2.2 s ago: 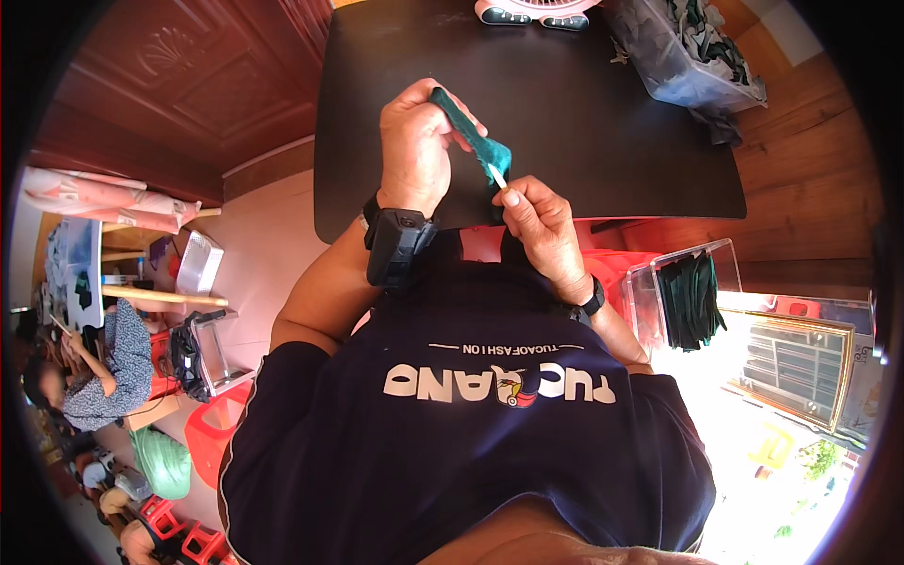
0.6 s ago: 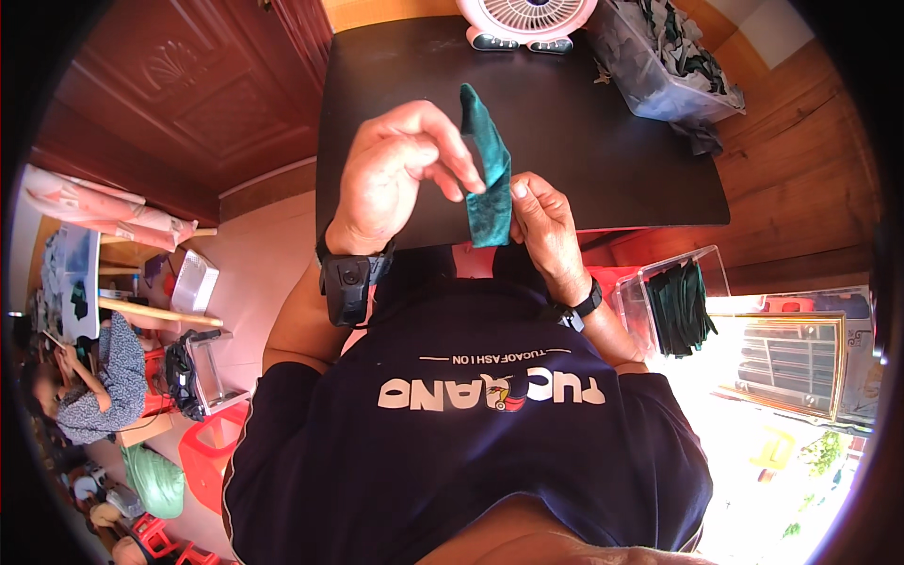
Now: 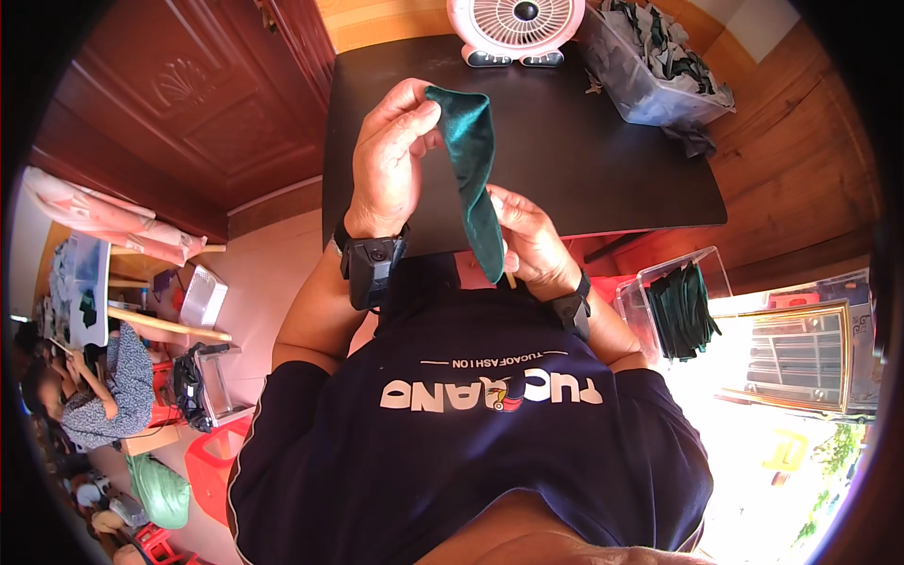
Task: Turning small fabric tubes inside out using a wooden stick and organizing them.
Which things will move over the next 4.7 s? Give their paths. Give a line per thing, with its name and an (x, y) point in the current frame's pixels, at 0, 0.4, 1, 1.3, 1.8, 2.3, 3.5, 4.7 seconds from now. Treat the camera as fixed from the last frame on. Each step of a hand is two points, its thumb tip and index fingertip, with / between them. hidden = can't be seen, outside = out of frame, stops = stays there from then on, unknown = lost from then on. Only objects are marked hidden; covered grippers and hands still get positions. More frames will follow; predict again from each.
green velvet fabric tube: (473, 177) (444, 165) (453, 161) (460, 166) (478, 155) (461, 180) (465, 188) (364, 172)
thin wooden stick: (506, 263) (454, 216) (461, 215) (470, 218) (485, 201) (481, 215) (472, 218) (578, 149)
left hand: (427, 103)/(448, 104) (404, 107)/(413, 113) (396, 95)/(405, 103) (400, 110)/(410, 118) (379, 119)/(384, 87) (397, 132)/(422, 130) (409, 152)/(414, 165) (326, 178)/(333, 157)
right hand: (496, 195)/(474, 216) (464, 215)/(439, 219) (472, 222)/(449, 234) (480, 222)/(458, 235) (485, 211)/(468, 213) (486, 227)/(475, 214) (473, 231)/(469, 220) (600, 164)/(598, 154)

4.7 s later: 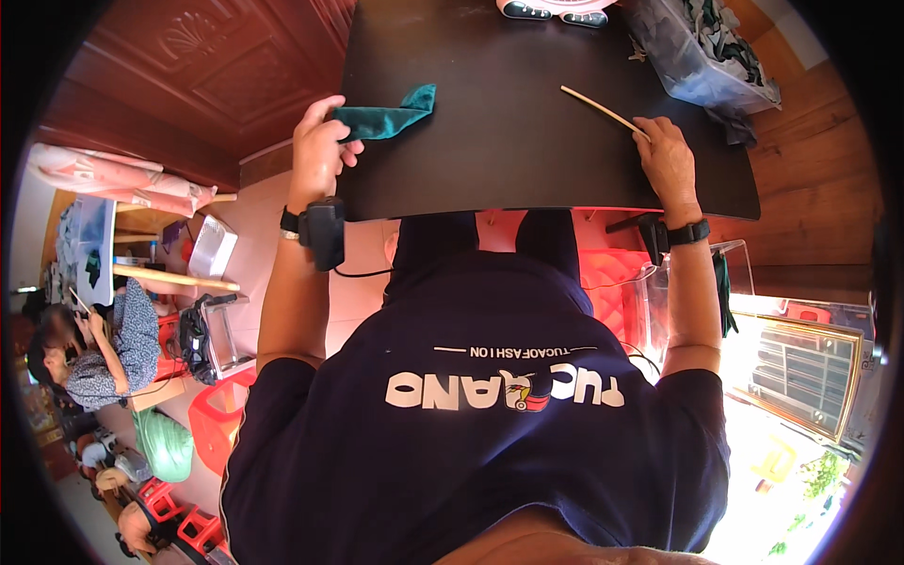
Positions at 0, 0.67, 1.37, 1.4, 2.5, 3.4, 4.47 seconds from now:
green velvet fabric tube: (381, 121) (493, 116) (436, 158) (435, 158) (399, 162) (448, 183) (563, 210)
thin wooden stick: (616, 116) (644, 132) stops
left hand: (340, 127)/(348, 105) (441, 110)/(464, 109) (412, 181)/(412, 130) (422, 188)/(419, 136) (378, 195)/(372, 142) (389, 206)/(396, 173) (516, 225)/(519, 232)
right hand: (638, 135)/(637, 124) (512, 158)/(500, 135) (458, 176)/(470, 120) (439, 196)/(451, 129) (441, 227)/(431, 145) (512, 218)/(497, 184) (616, 192)/(607, 191)

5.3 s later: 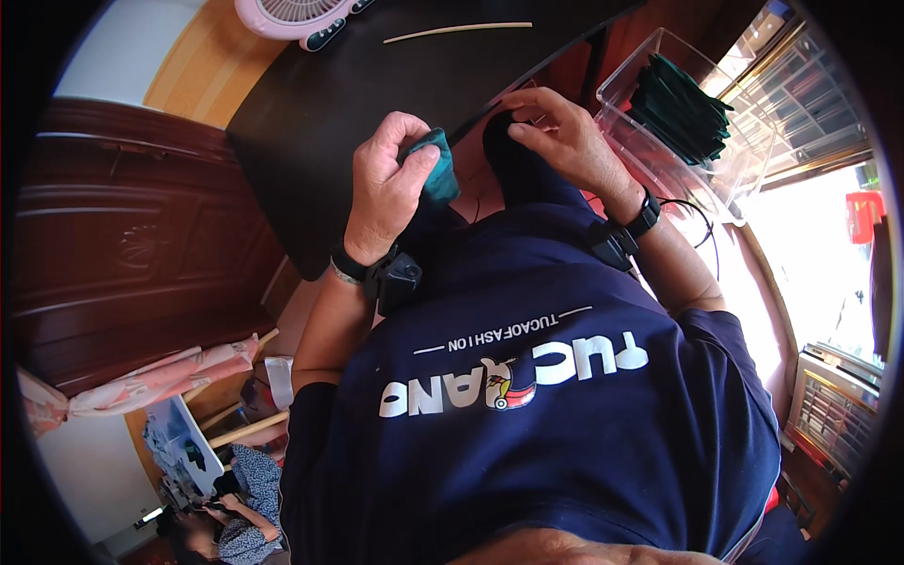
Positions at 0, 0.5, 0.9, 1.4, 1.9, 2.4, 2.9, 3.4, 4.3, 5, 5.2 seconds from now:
green velvet fabric tube: (435, 167) (525, 124) (600, 93) (595, 94) (588, 96) (593, 98) (595, 99) (595, 99) (595, 99) (603, 103) (633, 106)
bundle of green velvet tubes: (679, 109) (679, 109) (679, 109) (679, 109) (679, 109) (679, 109) (679, 109) (674, 106) (678, 110) (681, 104) (682, 76)
left hand: (433, 147)/(428, 142) (510, 102)/(524, 81) (599, 96)/(618, 108) (592, 81)/(612, 94) (583, 81)/(605, 93) (589, 81)/(613, 95) (592, 82)/(615, 99) (592, 83)/(616, 100) (593, 83)/(619, 97) (598, 78)/(614, 85) (627, 77)/(641, 83)
right hand: (513, 131)/(508, 100) (531, 90)/(535, 82) (650, 56)/(646, 63) (691, 105)/(691, 93) (689, 101)/(692, 95) (677, 114)/(686, 118) (684, 114)/(689, 115) (680, 119)/(686, 114) (670, 141)/(681, 124) (681, 116)/(680, 109) (684, 89)/(685, 78)

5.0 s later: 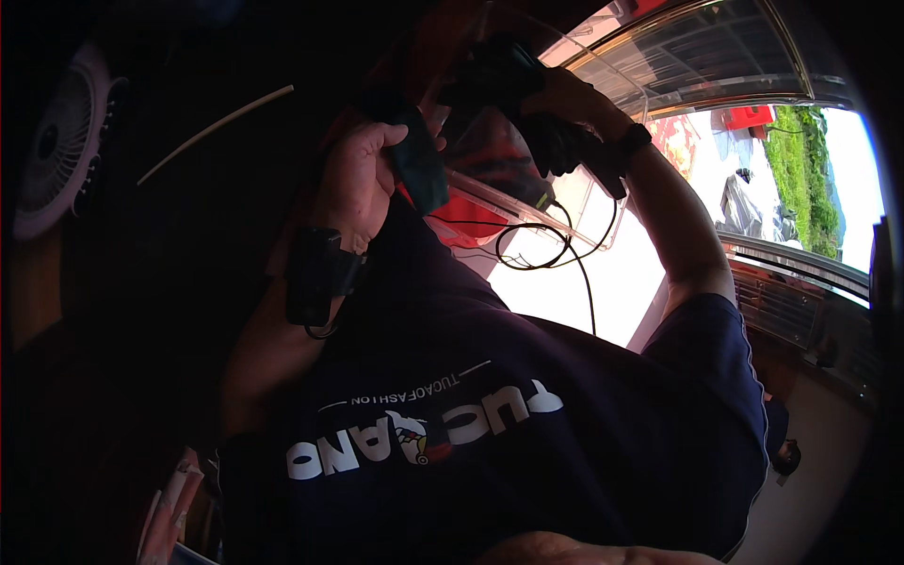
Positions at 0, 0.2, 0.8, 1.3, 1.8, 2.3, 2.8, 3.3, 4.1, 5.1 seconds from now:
green velvet fabric tube: (412, 153) (454, 139) hidden hidden hidden hidden hidden hidden hidden hidden
bundle of green velvet tubes: (520, 102) (519, 80) (425, 33) (363, 29) (196, 90) (110, 234) (132, 314) (143, 306) (157, 315) (162, 282)
bundle of green velvet tubes: hidden hidden (545, 93) (545, 93) (545, 93) (518, 80) (497, 73) (530, 76) (514, 102) (528, 77)
left hand: (399, 124)/(425, 114) (441, 104)/(462, 100) (432, 76)/(447, 42) (292, 19)/(338, 4) (133, 80)/(180, 35) (58, 245)/(78, 194) (84, 332)/(96, 288) (94, 311)/(115, 262) (106, 329)/(123, 273) (107, 292)/(134, 240)
right hand: (519, 109)/(517, 94) (525, 88)/(525, 65) (445, 100)/(460, 45) (340, 65)/(346, 11) (398, 142)/(377, 68) (501, 101)/(507, 59) (509, 93)/(511, 67) (527, 75)/(538, 65) (495, 127)/(519, 75) (528, 76)/(520, 80)

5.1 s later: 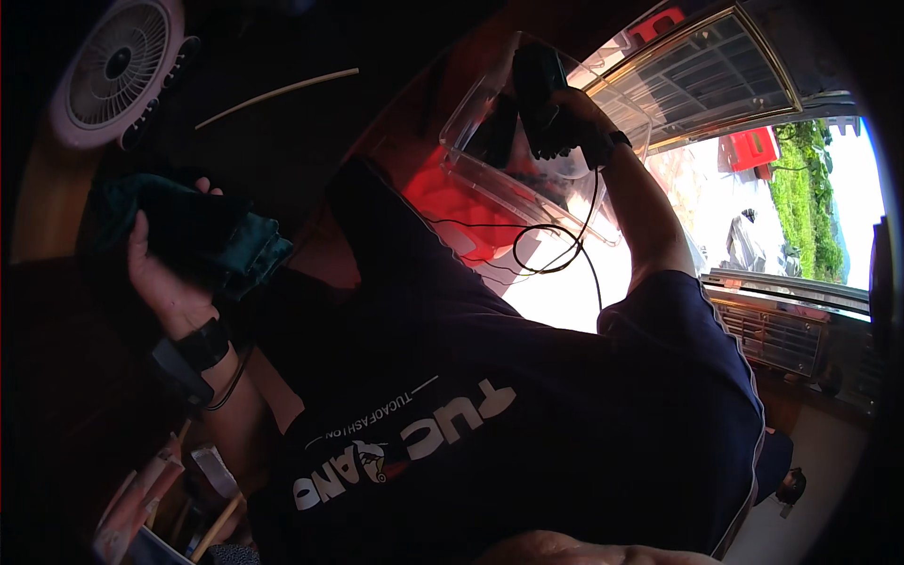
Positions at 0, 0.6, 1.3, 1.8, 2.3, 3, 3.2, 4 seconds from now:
bundle of green velvet tubes: (191, 230) (216, 209) (163, 254) (189, 202) (175, 187) (174, 218) (187, 208) (233, 188)
bundle of green velvet tubes: (544, 99) (288, 123) (178, 263) (194, 206) hidden hidden hidden hidden
left hand: (139, 215)/(176, 180) (172, 171)/(190, 147) (152, 201)/(190, 158) (164, 167)/(192, 134) (123, 202)/(164, 149) (150, 199)/(180, 177) (164, 219)/(173, 179) (252, 210)/(185, 174)
right hand: (544, 98)/(537, 101) (347, 87)/(264, 53) (228, 194)/(179, 196) (218, 172)/(196, 146) (186, 181)/(183, 145) (164, 216)/(208, 161) (184, 201)/(234, 139) (267, 175)/(294, 128)

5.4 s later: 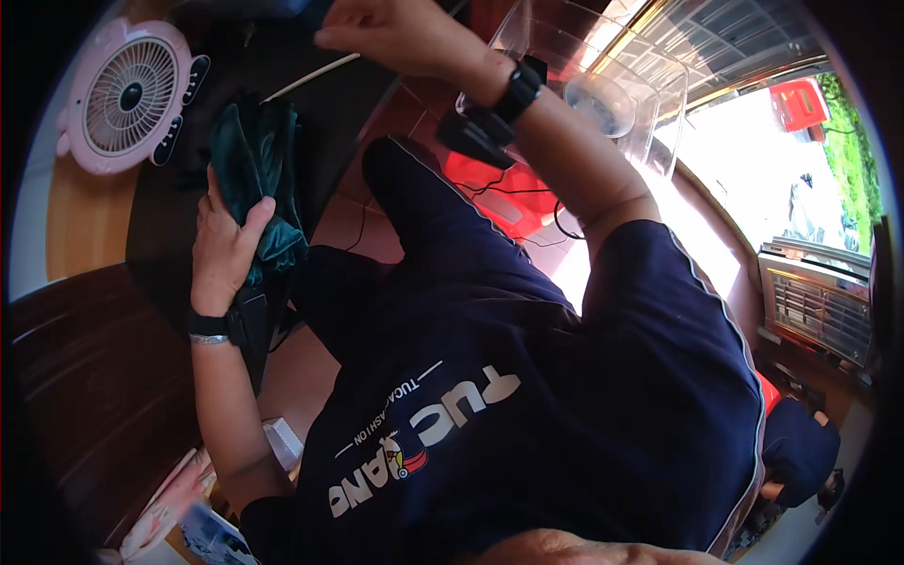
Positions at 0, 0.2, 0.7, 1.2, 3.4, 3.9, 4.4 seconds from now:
green velvet fabric tube: (526, 93) (526, 93) (538, 88) (260, 218) (269, 143) hidden hidden
left hand: (267, 202)/(212, 162) (268, 198)/(213, 159) (281, 189)/(217, 150) (284, 190)/(220, 161) (298, 190)/(234, 152) (277, 191)/(227, 150) (219, 223)/(228, 219)
right hand: (324, 46)/(337, 36) (497, 50)/(501, 42) (544, 82)/(545, 79) (311, 114)/(271, 123) (331, 199)/(309, 186) (245, 217)/(268, 130) (290, 202)/(300, 112)

